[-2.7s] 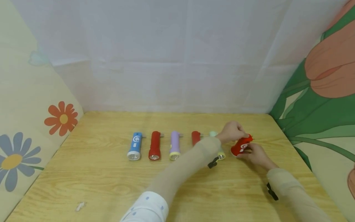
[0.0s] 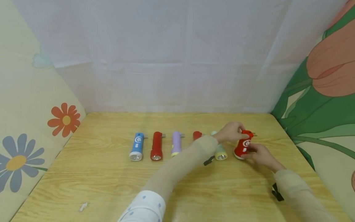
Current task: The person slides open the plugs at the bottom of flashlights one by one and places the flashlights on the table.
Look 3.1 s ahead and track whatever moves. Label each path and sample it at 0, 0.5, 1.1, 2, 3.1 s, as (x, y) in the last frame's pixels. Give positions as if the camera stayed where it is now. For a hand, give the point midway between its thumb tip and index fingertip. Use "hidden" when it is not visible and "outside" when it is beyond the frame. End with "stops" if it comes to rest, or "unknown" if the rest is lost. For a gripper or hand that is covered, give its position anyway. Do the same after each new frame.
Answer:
left hand: (250, 135) (248, 133) (246, 132) (241, 133) (238, 138)

